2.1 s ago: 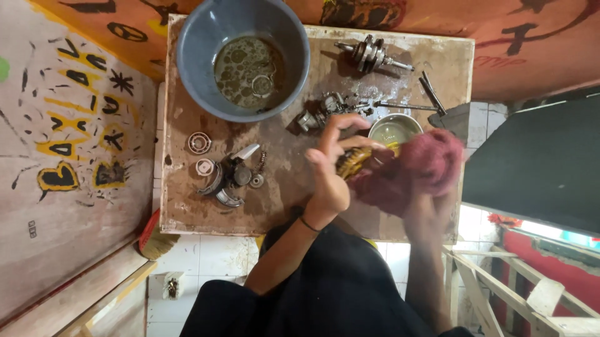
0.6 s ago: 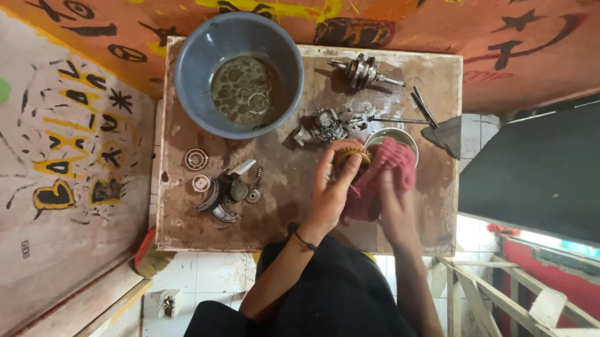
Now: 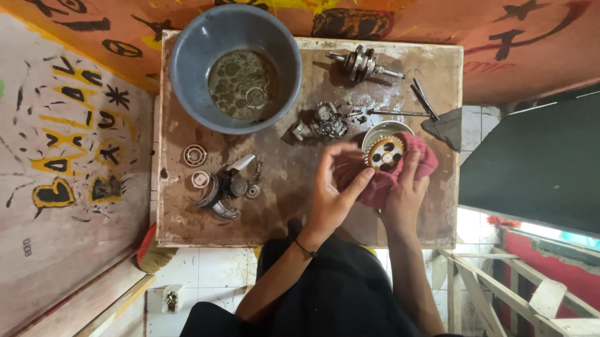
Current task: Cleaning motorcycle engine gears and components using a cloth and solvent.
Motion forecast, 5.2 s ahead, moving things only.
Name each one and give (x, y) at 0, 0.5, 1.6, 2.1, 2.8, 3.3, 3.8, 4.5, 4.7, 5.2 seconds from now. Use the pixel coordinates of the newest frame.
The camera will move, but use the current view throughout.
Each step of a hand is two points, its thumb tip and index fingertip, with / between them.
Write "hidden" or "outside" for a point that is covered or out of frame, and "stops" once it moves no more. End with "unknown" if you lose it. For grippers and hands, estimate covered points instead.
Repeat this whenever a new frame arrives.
yellow toothed gear with metal hub: (385, 154) (335, 146) (326, 163) (329, 160) (336, 156) (330, 151) (324, 147) (332, 157) (334, 158) (355, 149)
pink knitted cloth: (394, 171) (381, 168) (367, 181) (356, 181) (359, 178) (354, 175) (350, 174) (361, 166) (362, 162) (369, 158)
left hand: (368, 170)/(358, 149) (330, 149)/(328, 139) (311, 147)/(321, 142) (321, 146)/(328, 139) (324, 147)/(335, 137) (326, 150)/(340, 146) (309, 124)/(319, 125) (313, 130)/(330, 135) (323, 146)/(332, 138) (351, 152)/(356, 129)
right hand: (416, 154)/(401, 145) (405, 174)/(389, 148) (380, 184)/(371, 160) (359, 186)/(361, 160) (346, 192)/(349, 173) (351, 176)/(349, 154) (338, 188)/(356, 156) (352, 176)/(371, 148) (354, 169)/(358, 149) (365, 166)/(364, 146)

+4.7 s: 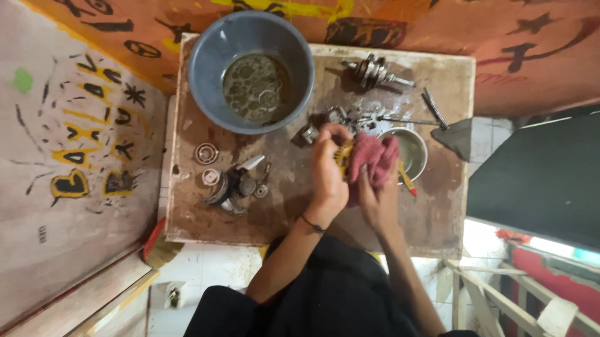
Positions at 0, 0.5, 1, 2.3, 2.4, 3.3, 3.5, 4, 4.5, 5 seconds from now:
yellow toothed gear with metal hub: (344, 155) (365, 146) (377, 159) (352, 153) (350, 152) (397, 184) (392, 191) (354, 157) (369, 169) (388, 116)
pink knitted cloth: (371, 161) (378, 158) (381, 180) (366, 160) (381, 157) (391, 160) (410, 166) (397, 167) (412, 165) (379, 175)
left hand: (334, 144)/(343, 136) (362, 149)/(367, 127) (374, 174)/(368, 150) (336, 140)/(353, 140) (359, 151)/(359, 141) (411, 188)/(416, 172) (400, 203)/(409, 186) (378, 150)/(378, 145) (394, 172)/(391, 172) (410, 117)/(401, 116)
right hand: (363, 168)/(367, 149) (374, 165)/(373, 147) (404, 157)/(393, 144) (357, 179)/(355, 163) (374, 167)/(371, 160) (402, 188)/(397, 172) (415, 170)/(411, 160) (390, 183)/(396, 160) (403, 181)/(406, 161) (384, 200)/(374, 189)

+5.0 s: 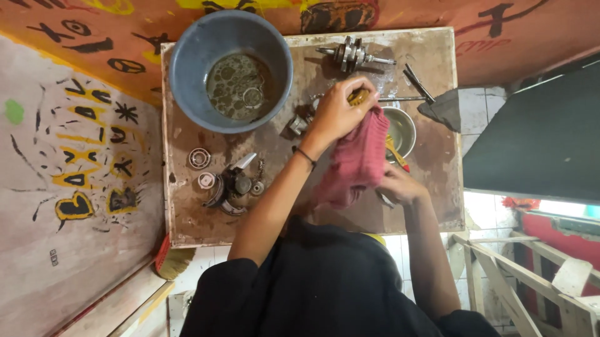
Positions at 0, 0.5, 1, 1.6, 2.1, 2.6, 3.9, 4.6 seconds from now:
yellow toothed gear with metal hub: (357, 96) (372, 114) (385, 131) (408, 147) (449, 175) (470, 162) (397, 135) (364, 147)
pink knitted cloth: (360, 157) (369, 134) (376, 144) (372, 148) (385, 154) (384, 141) (384, 138) (365, 139)
left hand: (378, 94)/(369, 95) (329, 115)/(352, 103) (338, 133)/(332, 114) (318, 123)/(336, 114) (317, 117)/(321, 110) (320, 126)/(322, 109) (355, 140)/(357, 127) (344, 132)/(332, 138)
right hand: (371, 182)/(361, 173) (363, 159)/(366, 141) (405, 123)/(396, 117) (434, 148)/(416, 128) (473, 164)/(456, 148) (500, 163)/(482, 138) (407, 154)/(405, 142) (379, 158)/(376, 140)

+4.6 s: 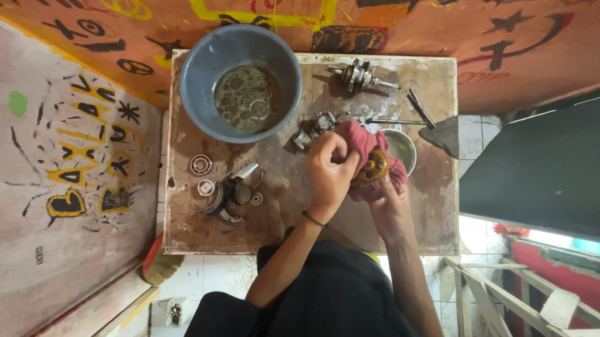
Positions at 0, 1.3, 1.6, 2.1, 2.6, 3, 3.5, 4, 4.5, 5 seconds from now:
yellow toothed gear with metal hub: (371, 166) hidden (359, 156) (356, 159) (372, 163) (368, 174) (371, 164) (354, 171) (368, 166) (371, 167)
pink knitted cloth: (373, 157) (382, 152) (378, 163) (380, 162) (373, 162) (373, 177) (374, 173) (360, 174) (369, 175) (367, 175)
left hand: (353, 149)/(341, 154) (367, 176)/(364, 154) (341, 154)/(348, 146) (340, 156)/(341, 141) (351, 165)/(347, 149) (354, 163)/(361, 150) (352, 168)/(348, 154) (343, 159)/(345, 152) (351, 167)/(351, 164) (355, 171)/(357, 167)
right hand: (385, 177)/(383, 159) (378, 165)/(385, 155) (377, 171)/(379, 164) (398, 189)/(392, 174) (388, 178)/(379, 174) (387, 174)/(377, 172) (388, 178)/(379, 168) (373, 185)/(372, 188) (384, 179)/(374, 168) (386, 173)/(379, 159)

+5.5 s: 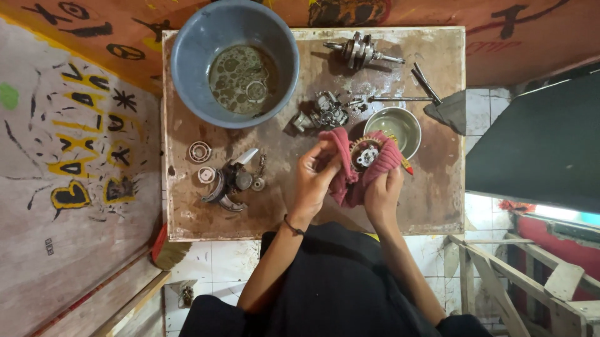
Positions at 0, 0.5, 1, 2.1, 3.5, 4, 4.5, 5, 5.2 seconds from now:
yellow toothed gear with metal hub: (367, 154) (350, 148) (365, 146) (353, 142) (342, 133) (357, 130) (359, 121) (344, 129) (353, 135)
pink knitted cloth: (362, 167) (365, 165) (368, 162) (372, 147) (367, 154) (361, 152) (361, 135) (368, 133) (353, 136)
left hand: (343, 157)/(344, 148) (334, 154)/(334, 145) (352, 161)/(355, 147) (341, 151)/(339, 143) (331, 151)/(322, 136) (340, 130)/(341, 131) (341, 133)/(344, 123) (331, 140)/(328, 121) (334, 142)/(333, 125)
right hand: (384, 161)/(374, 152) (390, 166)/(381, 151) (379, 163)/(368, 153) (373, 164)/(374, 154) (389, 162)/(379, 156) (380, 137)/(370, 127) (375, 141)/(375, 120) (395, 140)/(389, 125) (384, 148)/(376, 132)

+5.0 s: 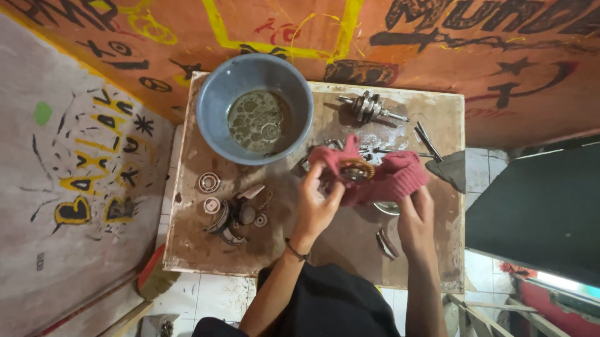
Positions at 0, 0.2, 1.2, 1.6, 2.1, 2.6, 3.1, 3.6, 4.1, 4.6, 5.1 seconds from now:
yellow toothed gear with metal hub: (355, 171) (362, 177) (361, 186) (352, 188) (354, 194) (362, 206) (367, 209) (365, 200) (379, 196) (379, 202) (373, 191)
pink knitted cloth: (377, 177) (361, 178) (391, 195) (390, 200) (357, 201) (373, 208) (380, 205) (396, 204) (390, 204) (380, 208) (390, 207)
left hand: (342, 180)/(341, 163) (344, 183)/(345, 167) (345, 189)/(344, 182) (330, 179)/(343, 163) (346, 173)/(343, 176) (354, 181)/(360, 178) (359, 181)/(359, 176) (347, 179)/(352, 176) (359, 193)/(358, 177) (385, 214)/(374, 183) (377, 200)/(372, 175)
right hand: (401, 186)/(396, 172) (390, 192)/(383, 176) (421, 192)/(422, 185) (401, 203)/(410, 189) (371, 217)/(368, 209) (370, 229)/(376, 208) (367, 234)/(386, 203) (406, 216)/(407, 202) (412, 209)/(405, 193) (399, 203)/(395, 190) (414, 225)/(414, 225)

